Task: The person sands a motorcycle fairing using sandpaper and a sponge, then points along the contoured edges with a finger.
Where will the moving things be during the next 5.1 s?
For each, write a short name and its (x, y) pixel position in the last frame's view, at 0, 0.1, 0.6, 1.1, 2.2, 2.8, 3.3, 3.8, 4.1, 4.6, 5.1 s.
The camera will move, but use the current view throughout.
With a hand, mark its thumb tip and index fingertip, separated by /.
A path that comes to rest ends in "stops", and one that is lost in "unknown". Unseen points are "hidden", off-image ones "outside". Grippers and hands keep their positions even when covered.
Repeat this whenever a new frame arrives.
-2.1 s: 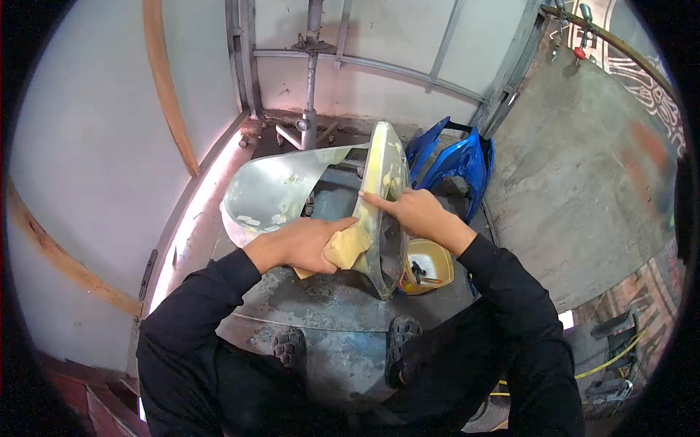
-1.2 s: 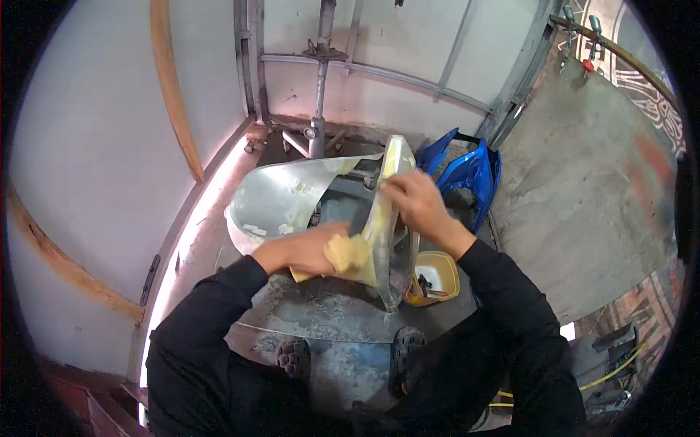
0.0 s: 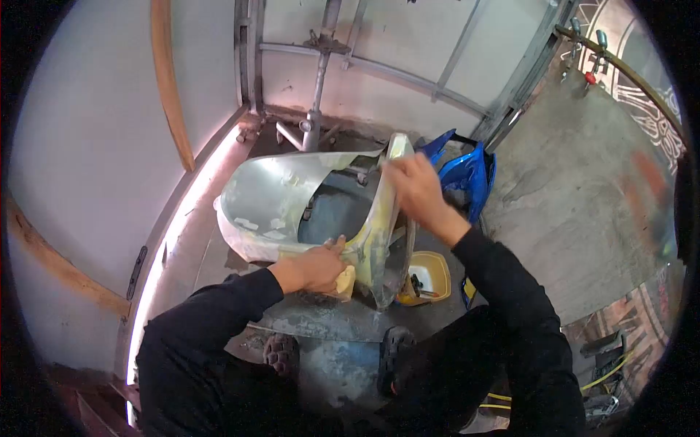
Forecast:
yellow sponge cloth: (345, 281) (344, 283) (342, 285) (342, 284) (341, 283) (341, 284) (370, 178) (408, 130) (414, 125) (418, 103) (374, 118)
small folded sandpaper: (383, 162) (391, 139) (376, 176) (381, 169) (380, 210) (387, 139) (430, 191) (404, 174) (406, 171) (404, 175) (418, 158)
gray motorcycle fairing with yellow putty patches: (326, 215) (326, 217) (323, 219) (321, 218) (324, 219) (325, 220) (340, 222) (356, 216) (355, 216) (349, 219) (345, 220)
left hand: (332, 282)/(345, 262) (335, 285)/(347, 261) (327, 281)/(358, 247) (329, 281)/(359, 247) (329, 280)/(361, 247) (328, 280)/(362, 247) (354, 175)/(372, 142) (420, 148)/(410, 129) (417, 141)/(406, 108) (426, 109)/(416, 86) (383, 119)/(375, 103)
right hand: (395, 179)/(385, 166) (396, 159)/(389, 142) (391, 188)/(379, 174) (398, 184)/(385, 174) (393, 228)/(382, 217) (393, 153)/(388, 140) (439, 206)/(434, 192) (408, 156)/(403, 147) (410, 148)/(408, 139) (406, 157)/(405, 150) (418, 163)/(417, 152)

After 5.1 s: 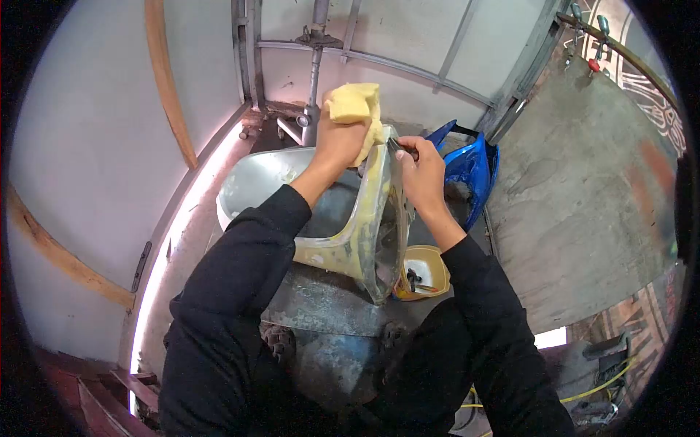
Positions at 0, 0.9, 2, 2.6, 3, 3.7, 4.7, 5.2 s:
yellow sponge cloth: (355, 109) (336, 189) (325, 255) stops
small folded sandpaper: (402, 149) (381, 127) (359, 204) (374, 123) (371, 135) (364, 138) (360, 199) (364, 160)
gray motorcycle fairing with yellow putty patches: (326, 212) (320, 209) (311, 210) stops
left hand: (364, 110)/(356, 95) (339, 197)/(340, 182) (315, 276)/(324, 238) stops
right hand: (403, 153)/(402, 142) (391, 145)/(381, 130) (372, 214)/(361, 203) (376, 147)/(373, 138) (374, 156)/(368, 143) (375, 167)/(364, 153) (371, 209)/(362, 199) (372, 175)/(367, 164)

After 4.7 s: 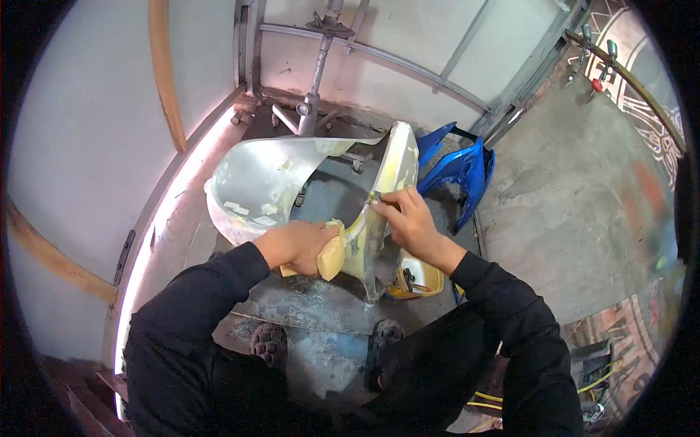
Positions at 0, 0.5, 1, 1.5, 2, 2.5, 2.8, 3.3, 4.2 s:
small folded sandpaper: (374, 198) (381, 157) (396, 123) (371, 201) (371, 201) (396, 120) (378, 181) (391, 164) (390, 187)
right hand: (384, 208)/(377, 198) (388, 173)/(384, 162) (402, 137)/(400, 129) (380, 216)/(377, 208) (382, 218)/(376, 209) (398, 135)/(397, 123) (389, 197)/(381, 190) (399, 182)/(390, 173) (400, 203)/(393, 194)

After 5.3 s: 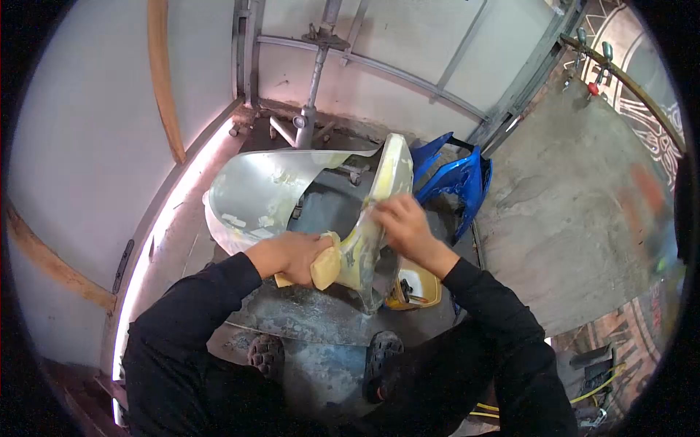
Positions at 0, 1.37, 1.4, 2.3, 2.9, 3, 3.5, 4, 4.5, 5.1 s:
small folded sandpaper: (371, 205) (404, 173) (404, 171) (399, 184) (384, 208) (391, 180) (380, 198) (392, 164) (376, 203) (388, 178)
gray motorcycle fairing with yellow putty patches: (315, 214) (329, 208) (329, 208) (333, 209) (326, 209) (325, 210) (318, 212) stops
right hand: (385, 221)/(374, 213) (401, 193)/(402, 187) (405, 186)/(407, 181) (402, 196)/(402, 193) (389, 220)/(388, 212) (394, 202)/(393, 189) (393, 215)/(384, 208) (402, 184)/(393, 175) (392, 217)/(383, 209) (399, 195)/(391, 186)

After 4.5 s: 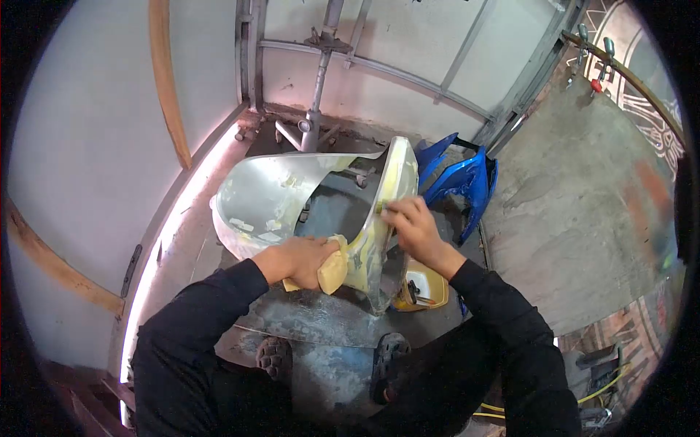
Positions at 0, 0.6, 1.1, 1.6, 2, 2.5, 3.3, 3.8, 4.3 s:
small folded sandpaper: (382, 206) (393, 182) (374, 202) (383, 160) (385, 161) (380, 173) (380, 211) (381, 211) (386, 210)
right hand: (398, 220)/(388, 213) (404, 198)/(395, 190) (389, 220)/(378, 212) (394, 177)/(387, 168) (399, 178)/(389, 167) (394, 185)/(385, 175) (389, 227)/(378, 220) (392, 238)/(381, 228) (398, 230)/(392, 220)

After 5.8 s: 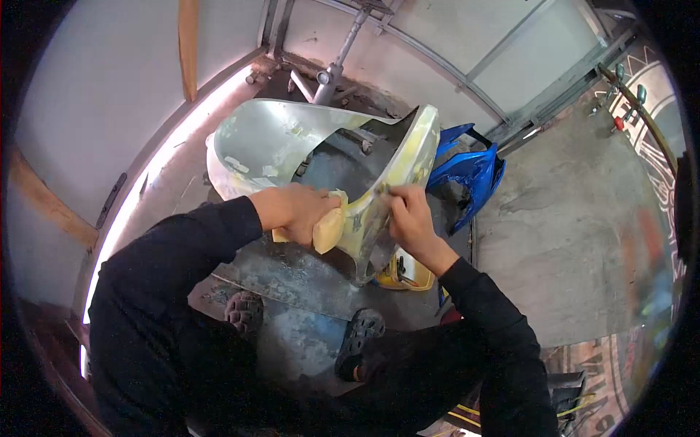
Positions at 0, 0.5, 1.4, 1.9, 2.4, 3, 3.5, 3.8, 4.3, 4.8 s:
yellow sponge cloth: (328, 227) (327, 227) (330, 227) (330, 227) (328, 227) (323, 229) (379, 224) (453, 119) (368, 236) (460, 88)
small folded sandpaper: (385, 190) (391, 192) (397, 161) (396, 154) (384, 177) (404, 167) (454, 186) (433, 182) (435, 185) (442, 181)
gray motorcycle fairing with yellow putty patches: (324, 177) (325, 176) (321, 178) (321, 176) (328, 179) (338, 184) (374, 210) (378, 199) (364, 181) (381, 190)
left hand: (308, 246)/(331, 208) (309, 244)/(329, 208) (311, 247)/(330, 212) (311, 244)/(331, 207) (308, 245)/(331, 208) (306, 246)/(326, 210) (373, 233)/(398, 189) (440, 139)/(470, 82) (353, 232)/(387, 223) (460, 98)/(464, 80)
right hand: (392, 209)/(385, 199) (402, 209)/(393, 200) (402, 182)/(400, 170) (400, 172)/(397, 162) (392, 197)/(389, 190) (406, 189)/(406, 181) (459, 200)/(459, 188) (436, 198)/(437, 186) (438, 197)/(440, 188) (444, 194)/(446, 185)

